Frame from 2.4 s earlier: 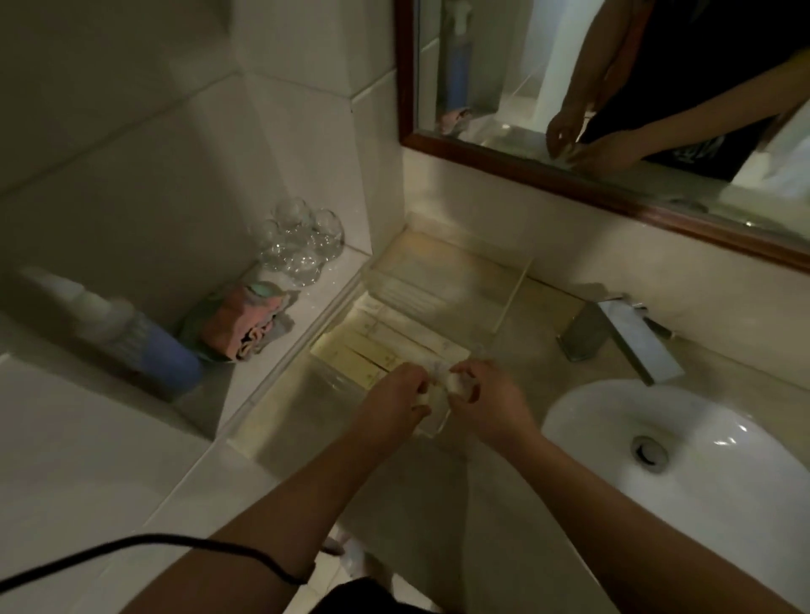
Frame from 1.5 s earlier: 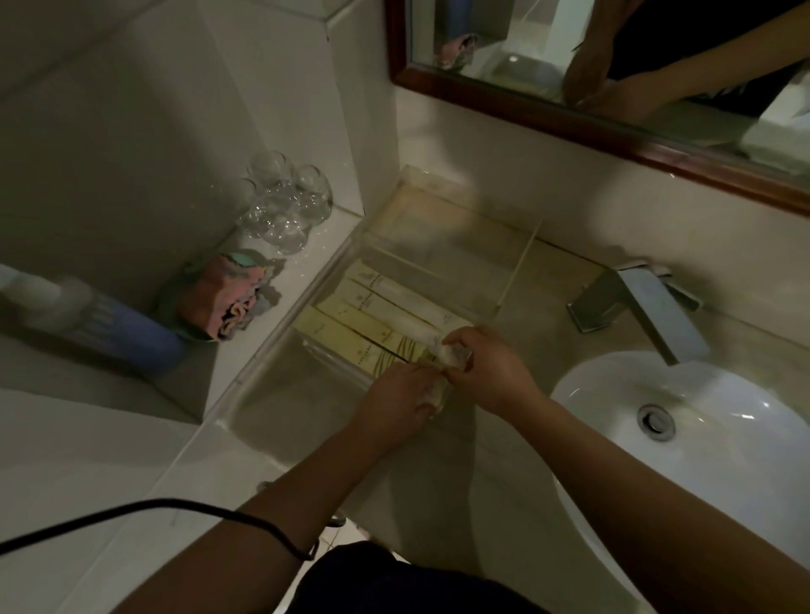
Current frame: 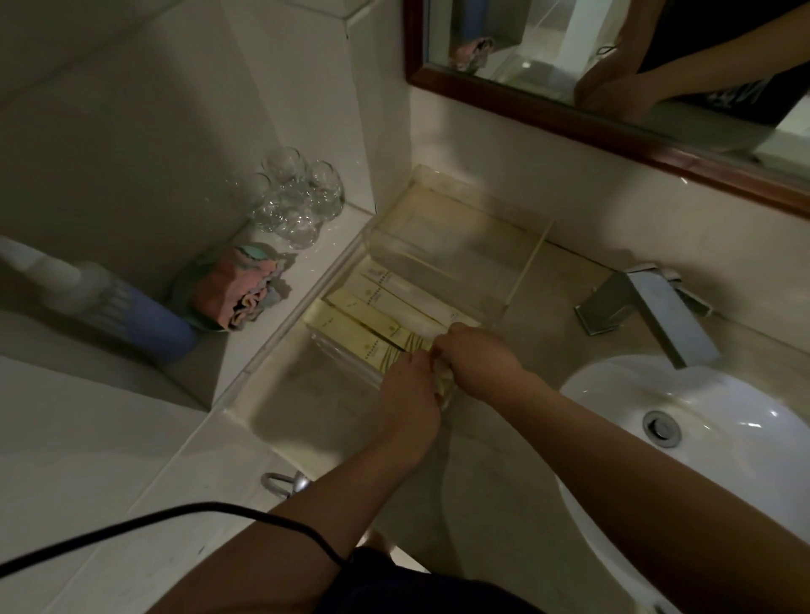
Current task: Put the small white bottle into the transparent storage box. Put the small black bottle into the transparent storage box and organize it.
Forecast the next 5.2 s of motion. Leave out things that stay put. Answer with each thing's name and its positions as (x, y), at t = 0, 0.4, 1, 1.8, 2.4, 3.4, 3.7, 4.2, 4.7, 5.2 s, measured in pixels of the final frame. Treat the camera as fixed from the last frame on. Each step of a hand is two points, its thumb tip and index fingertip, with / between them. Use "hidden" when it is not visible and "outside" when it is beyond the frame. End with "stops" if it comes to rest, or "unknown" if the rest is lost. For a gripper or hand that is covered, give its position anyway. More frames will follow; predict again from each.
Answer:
small black bottle with white label: hidden hidden hidden hidden outside outside outside (437, 547) (388, 360) (381, 295)
small black bottle with white label: hidden hidden hidden hidden outside outside outside (520, 555) (450, 366) (434, 317)
left hand: (433, 385)/(436, 365) (430, 382)/(431, 371) (378, 348)/(353, 316) (438, 379)/(412, 328) outside outside outside (443, 518)/(436, 491) (393, 367)/(390, 347) (391, 308)/(391, 292)
right hand: (448, 358)/(438, 350) (446, 355)/(437, 351) (404, 370)/(392, 338) (530, 449)/(529, 411) outside outside outside (499, 546)/(518, 543) (446, 382)/(454, 381) (437, 330)/(442, 322)

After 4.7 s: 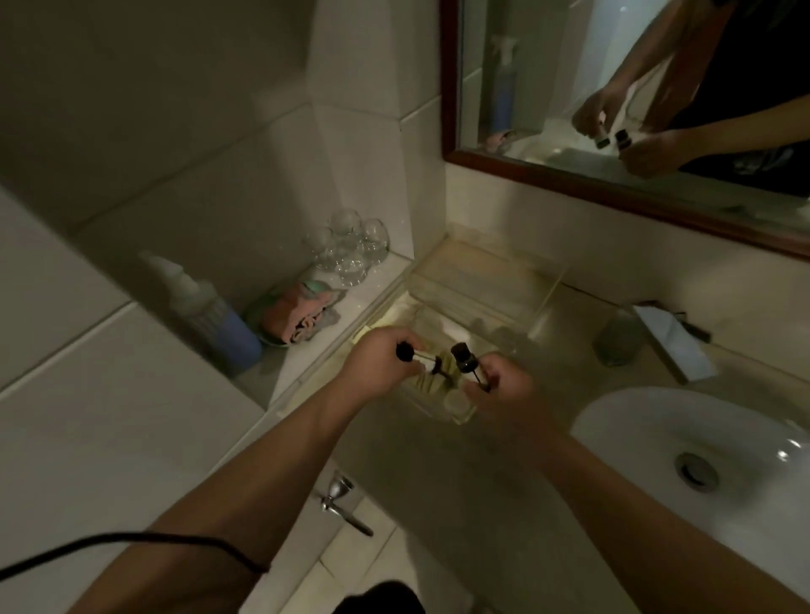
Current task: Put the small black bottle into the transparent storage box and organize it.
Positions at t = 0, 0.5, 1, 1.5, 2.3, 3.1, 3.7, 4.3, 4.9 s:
small black bottle with white label: (419, 357) (414, 308) (410, 312) (408, 314) (406, 319) (405, 320) (403, 309) stops
small black bottle with white label: (470, 366) (454, 324) (439, 327) (436, 326) (428, 329) (422, 325) (425, 312) stops
left hand: (423, 370)/(421, 354) (424, 328)/(424, 316) (416, 334)/(424, 321) (414, 334)/(423, 318) (408, 336)/(417, 323) (411, 336)/(418, 324) (371, 323)/(377, 325) (373, 326)/(379, 323) (374, 315)/(379, 316)
right hand: (467, 385)/(474, 384) (462, 349)/(467, 343) (456, 353)/(458, 345) (453, 351)/(455, 339) (448, 356)/(454, 348) (447, 355)/(453, 360) (491, 378)/(502, 381) (484, 382)/(485, 383) (493, 370)/(494, 373)

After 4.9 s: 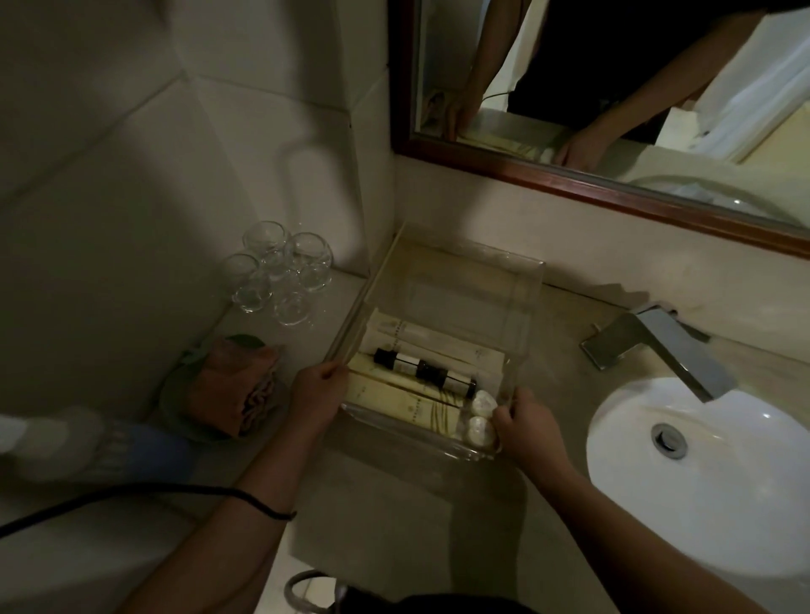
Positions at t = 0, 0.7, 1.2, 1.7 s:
transparent storage box drawer with toiletries: (423, 386) (436, 333) (444, 309) (448, 301)
left hand: (342, 367)/(347, 362) (366, 342)/(367, 324) (379, 321)/(367, 309) (398, 326)/(370, 294)
right hand: (502, 408)/(503, 411) (478, 392)/(521, 353) (486, 371)/(537, 331) (491, 364)/(519, 340)

